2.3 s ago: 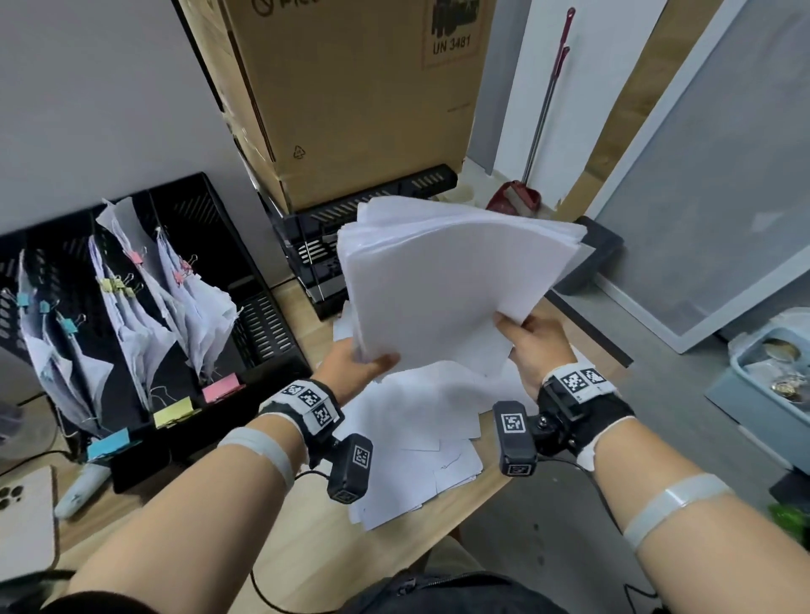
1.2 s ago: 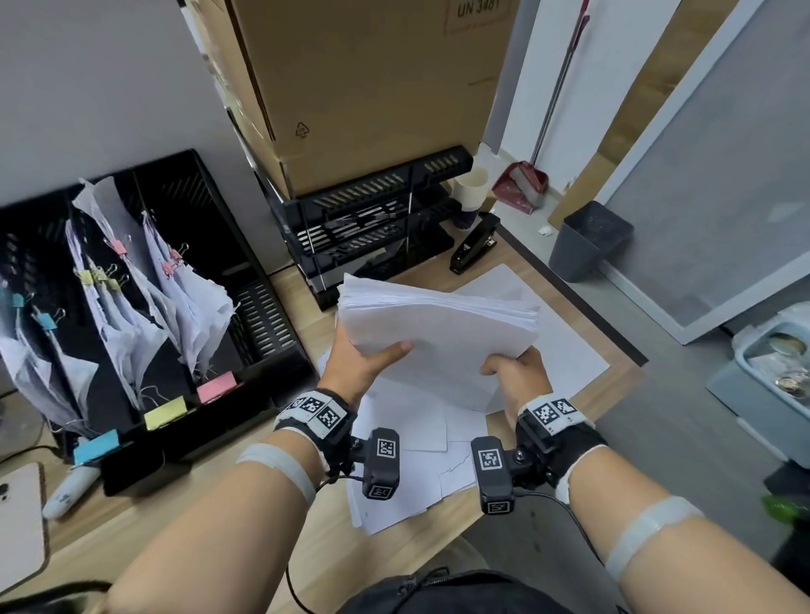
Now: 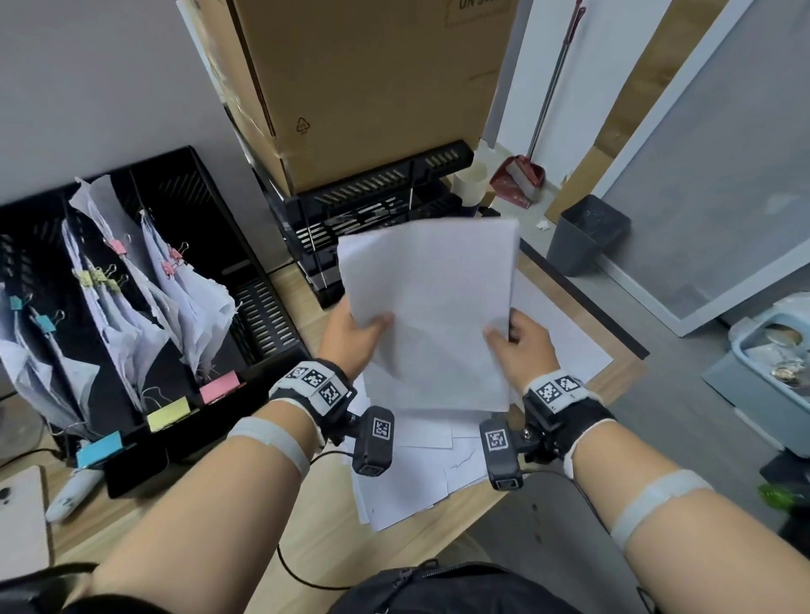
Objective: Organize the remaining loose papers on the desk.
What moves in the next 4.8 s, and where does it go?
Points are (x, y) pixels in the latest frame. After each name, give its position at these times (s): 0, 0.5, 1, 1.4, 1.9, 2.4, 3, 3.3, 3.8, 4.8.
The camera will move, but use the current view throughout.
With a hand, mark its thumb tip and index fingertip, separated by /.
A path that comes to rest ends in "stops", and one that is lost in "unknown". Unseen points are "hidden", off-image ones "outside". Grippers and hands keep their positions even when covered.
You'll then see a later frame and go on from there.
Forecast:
stack of white papers: (433, 314) (409, 360) (413, 357) (437, 373) (401, 412) (405, 401) (424, 340) (422, 351) (412, 317) (427, 359)
left hand: (391, 314)/(384, 295) (371, 373)/(346, 353) (370, 378)/(360, 364) (363, 399)/(353, 384) (360, 412)/(325, 406) (371, 406)/(343, 389) (384, 348)/(356, 301) (396, 356)/(375, 318) (376, 332)/(366, 311) (387, 369)/(371, 379)
right hand: (490, 331)/(487, 331) (462, 371)/(488, 348) (438, 365)/(468, 347) (475, 379)/(484, 372) (450, 409)/(470, 385) (456, 414)/(452, 403) (486, 349)/(494, 322) (481, 368)/(482, 331) (473, 372)/(477, 363) (466, 347)/(464, 308)

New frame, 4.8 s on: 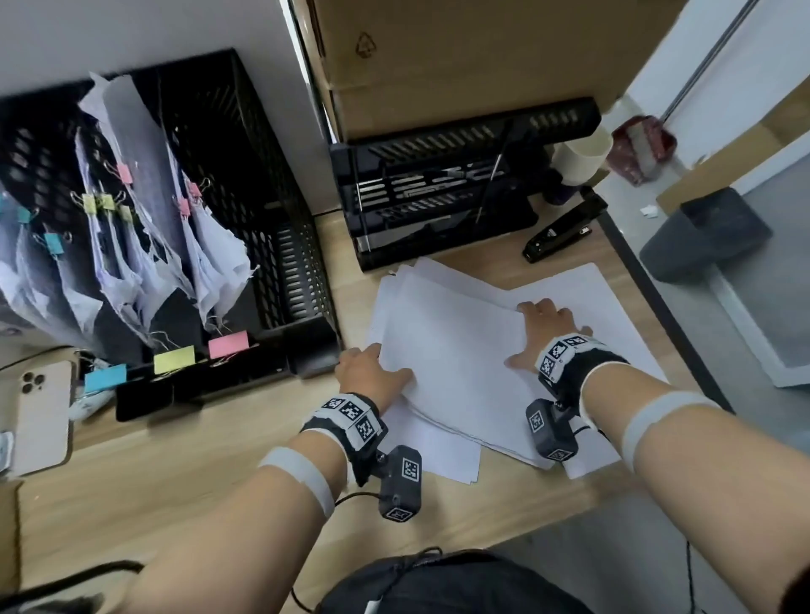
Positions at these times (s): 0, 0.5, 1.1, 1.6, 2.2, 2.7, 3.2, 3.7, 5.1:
stack of white papers: (462, 365) (465, 371) (525, 351) (577, 379) (484, 366) (441, 380) (439, 391) (435, 387) (440, 346)
left hand: (412, 369)/(394, 368) (409, 367)/(403, 356) (473, 364)/(469, 361) (565, 394)/(537, 378) (441, 347)/(433, 339) (398, 371)/(382, 338) (396, 378)/(367, 342) (394, 373)/(381, 366) (369, 258)/(373, 273)
right hand: (511, 362)/(524, 314) (512, 352)/(515, 318) (595, 361)/(589, 337) (625, 392)/(639, 370) (535, 399)/(530, 382) (479, 398)/(506, 390) (484, 421)/(498, 406) (485, 425)/(482, 401) (502, 363)/(531, 325)

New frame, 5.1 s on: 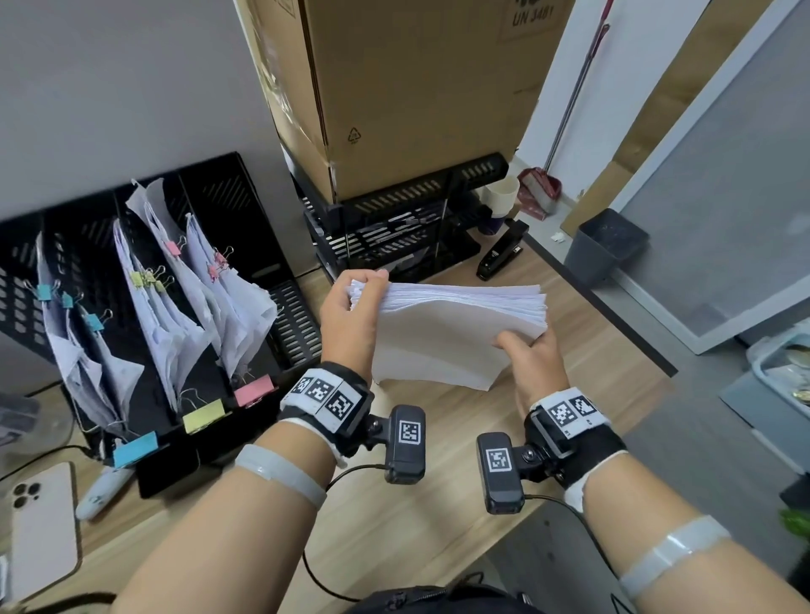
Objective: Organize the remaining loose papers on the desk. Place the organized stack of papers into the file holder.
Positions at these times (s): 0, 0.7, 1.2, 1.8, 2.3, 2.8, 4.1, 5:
stack of white papers: (445, 332) (443, 327) (443, 327) (446, 331) (454, 327) (454, 352) (296, 206) (259, 206)
left hand: (384, 272)/(387, 285) (426, 332)/(386, 280) (397, 298)/(387, 300) (407, 298)/(391, 297) (417, 325)/(404, 293) (424, 364)/(414, 343) (320, 391)/(264, 292) (275, 330)/(267, 283)
right hand: (493, 337)/(505, 305) (522, 270)/(510, 280) (478, 341)/(502, 300) (485, 344)/(500, 320) (498, 344)/(503, 330) (490, 371)/(492, 358) (270, 271)/(290, 256) (272, 232)/(286, 230)

